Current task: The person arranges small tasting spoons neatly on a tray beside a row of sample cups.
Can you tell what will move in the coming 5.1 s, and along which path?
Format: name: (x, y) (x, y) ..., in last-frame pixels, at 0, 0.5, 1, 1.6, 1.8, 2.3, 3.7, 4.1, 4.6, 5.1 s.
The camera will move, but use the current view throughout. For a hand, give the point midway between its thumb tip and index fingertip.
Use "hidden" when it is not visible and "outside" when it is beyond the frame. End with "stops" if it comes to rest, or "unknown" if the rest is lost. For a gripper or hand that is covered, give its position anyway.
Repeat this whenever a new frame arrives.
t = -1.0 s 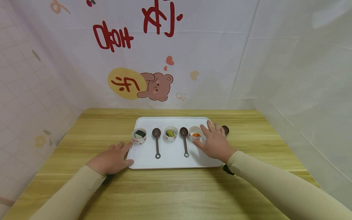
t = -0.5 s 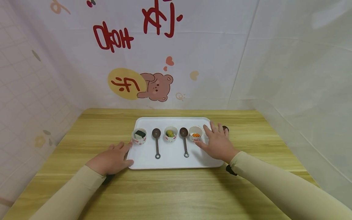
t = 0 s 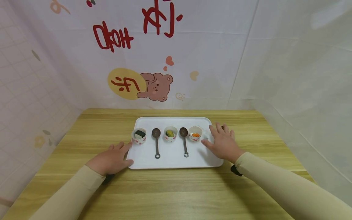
right hand: (208, 133) (216, 134) (220, 137) (224, 142) (225, 143) (226, 147) (226, 151) (227, 151) (227, 149) (228, 146)

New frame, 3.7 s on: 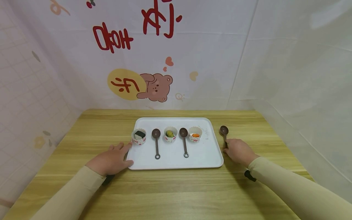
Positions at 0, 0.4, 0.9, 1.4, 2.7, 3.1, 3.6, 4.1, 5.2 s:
brown tasting spoon: (225, 137) (224, 137) (224, 137) (224, 137) (218, 134) (214, 136) (211, 137) (209, 139) (208, 140)
right hand: (226, 151) (227, 151) (227, 149) (228, 146) (222, 146) (218, 148) (215, 150) (213, 151) (213, 154)

